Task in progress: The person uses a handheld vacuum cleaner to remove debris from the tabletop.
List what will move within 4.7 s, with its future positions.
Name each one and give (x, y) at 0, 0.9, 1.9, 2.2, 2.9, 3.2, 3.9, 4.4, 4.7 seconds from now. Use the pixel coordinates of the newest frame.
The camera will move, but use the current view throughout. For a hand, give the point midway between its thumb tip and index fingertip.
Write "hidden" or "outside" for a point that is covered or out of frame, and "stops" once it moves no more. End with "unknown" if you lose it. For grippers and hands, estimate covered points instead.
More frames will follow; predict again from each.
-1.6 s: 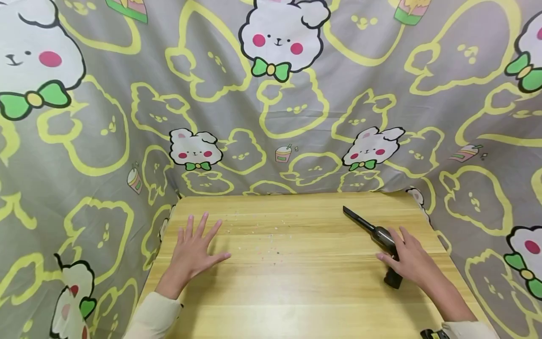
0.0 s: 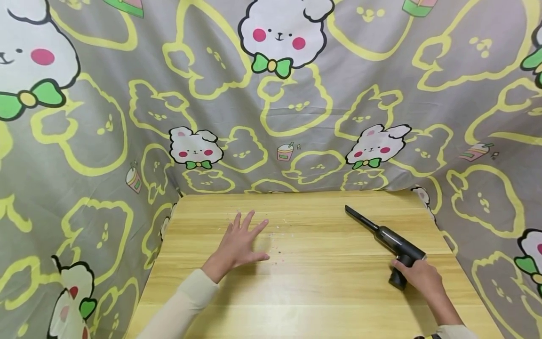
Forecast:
black handheld vacuum cleaner: (395, 242) (394, 241) (390, 240) (387, 235) (376, 238) (371, 237) (358, 238) (354, 240) (354, 242)
left hand: (268, 240) (288, 244) (311, 245) (315, 243) (321, 236) (322, 237) (323, 232) (320, 236) (318, 241)
right hand: (404, 272) (406, 266) (408, 264) (405, 261) (396, 261) (390, 260) (377, 262) (372, 264) (371, 266)

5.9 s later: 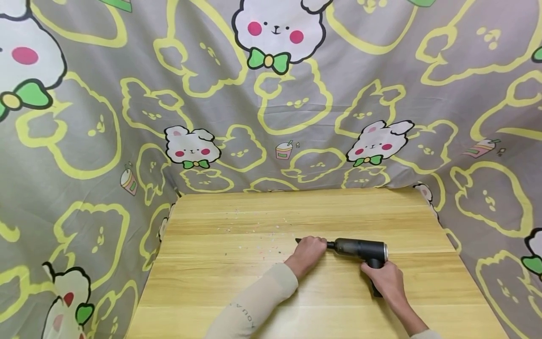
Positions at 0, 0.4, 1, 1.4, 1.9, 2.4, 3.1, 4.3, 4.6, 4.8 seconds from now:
black handheld vacuum cleaner: (356, 248) (356, 248) (354, 246) (353, 244) (349, 241) (348, 239) (349, 233) (350, 226) (343, 223) (339, 220)
left hand: (320, 246) (320, 248) (319, 246) (318, 244) (315, 240) (315, 236) (318, 229) (321, 220) (315, 217) (311, 215)
right hand: (370, 270) (371, 271) (369, 267) (368, 267) (363, 264) (362, 260) (361, 255) (360, 248) (353, 242) (349, 240)

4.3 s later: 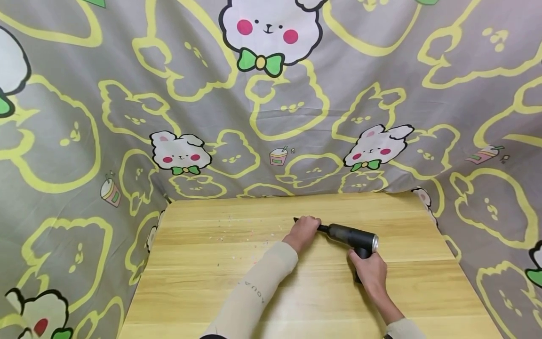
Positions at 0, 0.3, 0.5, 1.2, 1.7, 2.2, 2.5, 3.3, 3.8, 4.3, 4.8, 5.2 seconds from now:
black handheld vacuum cleaner: (347, 234) (340, 231) (336, 228) (322, 220) (312, 214) (305, 210) (306, 209) (315, 212) (322, 215) (329, 220) (331, 224) (326, 222)
left hand: (317, 228) (312, 225) (307, 223) (294, 218) (285, 215) (280, 212) (280, 213) (289, 218) (293, 221) (298, 225) stops
right hand: (358, 257) (351, 252) (346, 249) (334, 238) (325, 231) (318, 225) (319, 226) (331, 228) (339, 232) (344, 237) (345, 240) (341, 237)

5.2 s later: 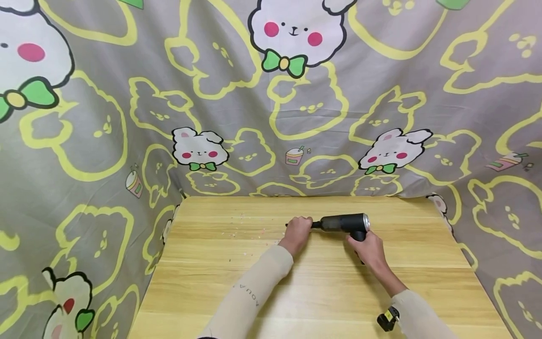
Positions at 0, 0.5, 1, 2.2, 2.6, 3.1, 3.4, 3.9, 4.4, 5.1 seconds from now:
black handheld vacuum cleaner: (339, 223) (337, 226) (336, 231) (329, 233) (328, 232) (330, 232) (332, 233) (339, 234) (349, 237) (354, 260)
left hand: (308, 227) (305, 232) (303, 238) (296, 243) (300, 246) (303, 248) (305, 250) (312, 255) (321, 258) (319, 267)
right hand: (354, 240) (353, 243) (352, 250) (345, 251) (347, 248) (348, 246) (351, 246) (359, 246) (370, 251) (372, 280)

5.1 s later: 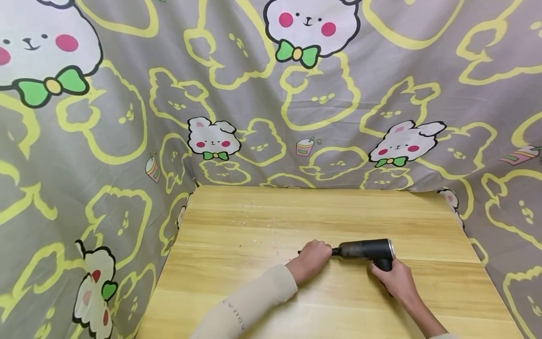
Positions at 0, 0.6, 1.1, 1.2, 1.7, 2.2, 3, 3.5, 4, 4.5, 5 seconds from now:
black handheld vacuum cleaner: (361, 250) (355, 261) (346, 262) (343, 262) (333, 268) (325, 270) (339, 268) (344, 265) (348, 259) (354, 251) (355, 246)
left hand: (326, 255) (319, 264) (309, 265) (307, 266) (298, 272) (289, 272) (302, 263) (308, 260) (313, 253) (320, 243) (321, 239)
right hand: (379, 270) (370, 283) (361, 283) (359, 284) (350, 288) (341, 289) (353, 289) (359, 286) (361, 281) (366, 274) (366, 268)

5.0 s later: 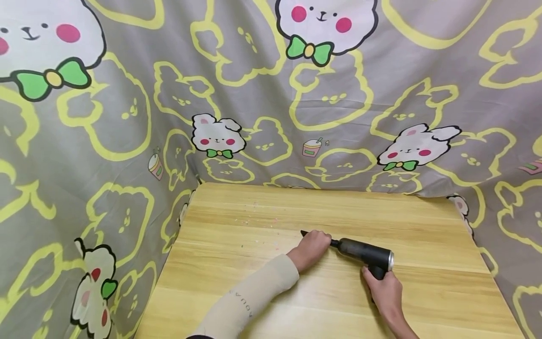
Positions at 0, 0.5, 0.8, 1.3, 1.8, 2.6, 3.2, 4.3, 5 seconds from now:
black handheld vacuum cleaner: (360, 251) (347, 254) (341, 258) (337, 259) (329, 254) (313, 249) (299, 247) (325, 256) (337, 254)
left hand: (325, 242) (313, 248) (307, 253) (302, 256) (295, 253) (280, 249) (267, 249) (290, 253) (303, 245)
right hand: (371, 275) (359, 276) (352, 280) (348, 281) (340, 276) (325, 270) (311, 266) (334, 277) (343, 274)

